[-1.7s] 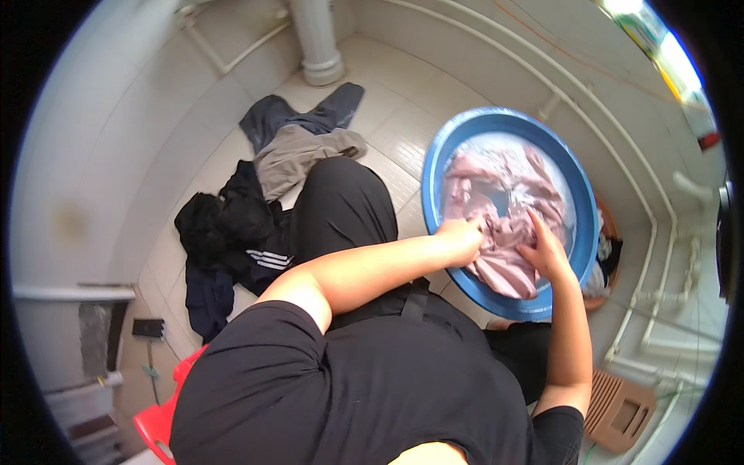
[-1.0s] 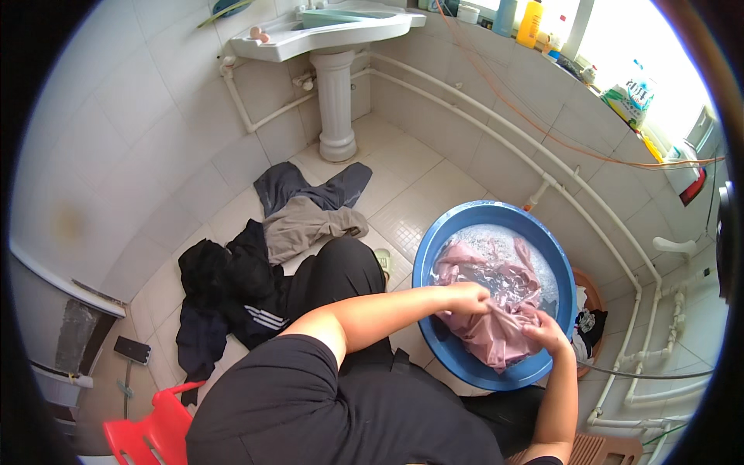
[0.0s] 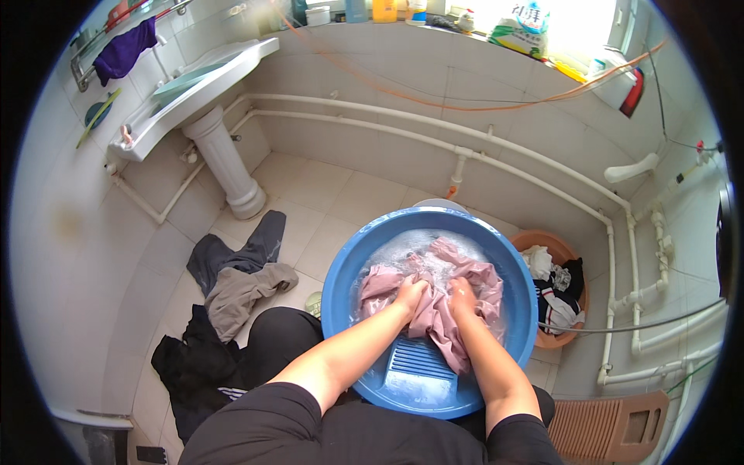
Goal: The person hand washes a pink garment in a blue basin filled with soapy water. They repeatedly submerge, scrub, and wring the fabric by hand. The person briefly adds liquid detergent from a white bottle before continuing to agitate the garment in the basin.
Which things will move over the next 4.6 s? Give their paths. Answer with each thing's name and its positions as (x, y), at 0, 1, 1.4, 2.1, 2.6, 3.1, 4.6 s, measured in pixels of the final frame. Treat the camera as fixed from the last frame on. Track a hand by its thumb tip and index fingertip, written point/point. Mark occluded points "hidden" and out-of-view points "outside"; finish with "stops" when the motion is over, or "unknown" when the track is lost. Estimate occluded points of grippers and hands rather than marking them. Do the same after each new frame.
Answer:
pink garment: (434, 302) (436, 316) (431, 319) (448, 311) (449, 312) (450, 313) (428, 316)
left hand: (428, 277)/(426, 273) (425, 301)/(436, 310) (416, 285)/(424, 293) (397, 270)/(418, 271) (421, 287)/(431, 292) (408, 286)/(420, 291) (409, 253)/(420, 263)
right hand: (453, 294)/(451, 284) (404, 333)/(405, 336) (446, 293)/(448, 296) (406, 310)/(414, 296) (395, 315)/(399, 310) (403, 312)/(409, 306) (438, 310)/(440, 293)

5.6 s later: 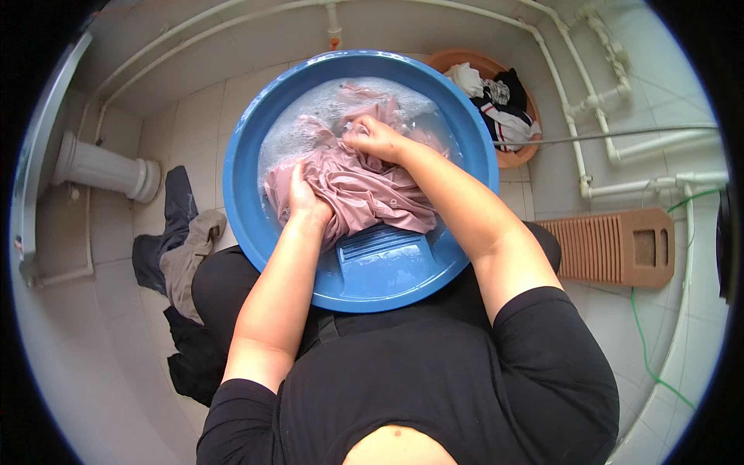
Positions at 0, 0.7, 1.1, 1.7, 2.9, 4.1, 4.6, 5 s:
pink garment: (355, 184) (354, 173) (359, 175) (370, 177) (298, 153) (261, 165) (330, 142) (310, 138)
white detergent bottle: (549, 356) (549, 356) (549, 356) (549, 356) (549, 356) (552, 355) (536, 361) (497, 374)
left hand: (309, 159)/(330, 151) (332, 162)/(352, 161) (341, 170)/(357, 172) (339, 179)/(325, 161) (302, 154)/(293, 150) (287, 150)/(285, 141) (319, 160)/(332, 151) (299, 152)/(306, 139)
right hand: (347, 140)/(356, 132) (319, 206)/(331, 203) (334, 177)/(344, 184) (593, 211)/(581, 201) (415, 361)/(410, 358) (512, 369)/(514, 362) (490, 353)/(487, 360) (456, 368)/(455, 376)

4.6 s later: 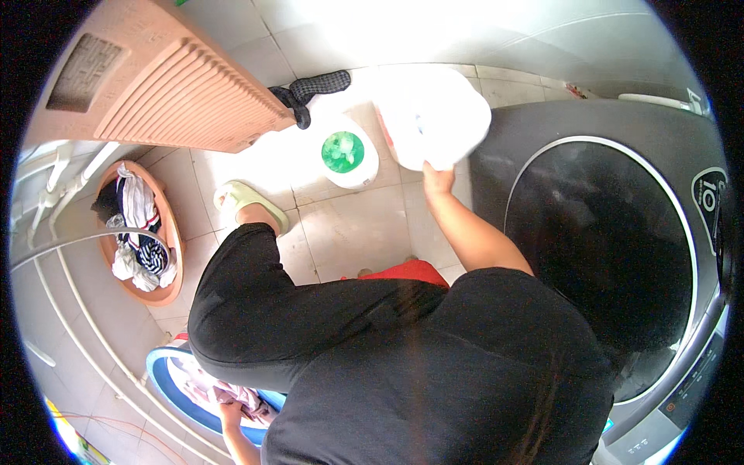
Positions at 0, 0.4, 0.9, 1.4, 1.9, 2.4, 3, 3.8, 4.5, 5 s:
pink garment: (227, 393) (230, 387) (232, 384) (222, 363) (201, 352) (222, 371) (256, 413) (240, 355) (247, 395) (248, 401)
white detergent bottle: (430, 116) (450, 166) (443, 115) (443, 115) (443, 115) (443, 115) (443, 115) hidden hidden hidden
left hand: (241, 399)/(231, 385) (242, 396)/(232, 386) (242, 397)/(236, 392) (237, 385)/(226, 369) (224, 361)/(202, 345) (234, 379)/(218, 375) (252, 441)/(242, 433) (235, 376)/(238, 374) (221, 402)/(216, 394) (221, 398)/(217, 390)
right hand: (420, 157)/(433, 152) (439, 198)/(454, 191) (366, 160)/(368, 173) (325, 159)/(326, 159) (218, 188)/(220, 185) (177, 414)/(179, 407) (243, 421)/(245, 403) (212, 335)/(206, 316) (217, 402)/(222, 399) (246, 421)/(250, 417)

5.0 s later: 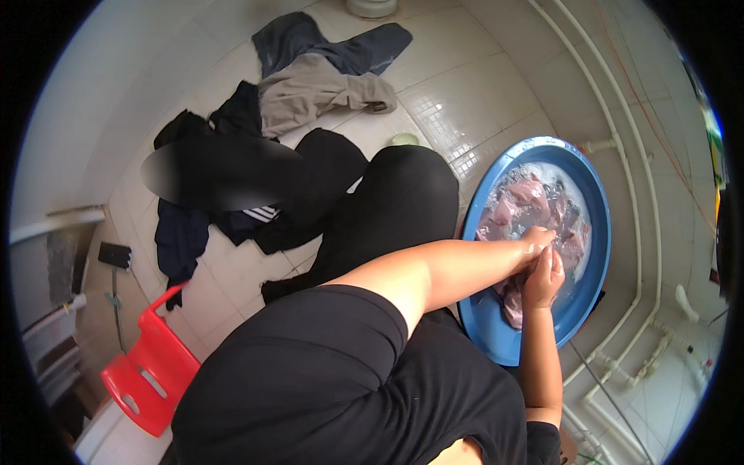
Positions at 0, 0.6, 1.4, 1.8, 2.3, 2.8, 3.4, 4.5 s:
pink garment: (525, 238) (541, 242) (560, 261) (560, 254) (553, 240) (534, 238) (541, 272) (540, 253)
black garment with white-striped trim: (296, 277) (324, 266) (347, 258) (319, 249) (311, 198) (307, 186) (307, 186) hidden
left hand: (554, 229)/(554, 243) (498, 59)/(499, 45) (304, 291)/(307, 294) (275, 195)/(270, 193) (265, 173)/(263, 170) (299, 131)/(279, 116) (552, 271)/(545, 264) (552, 240)/(552, 251)
right hand: (545, 249)/(537, 257) (571, 236)/(575, 233) (568, 235)/(571, 231) (569, 230)/(572, 225) (561, 231)/(565, 223) (557, 242)/(560, 232) (584, 276)/(587, 268) (556, 259)/(554, 260)

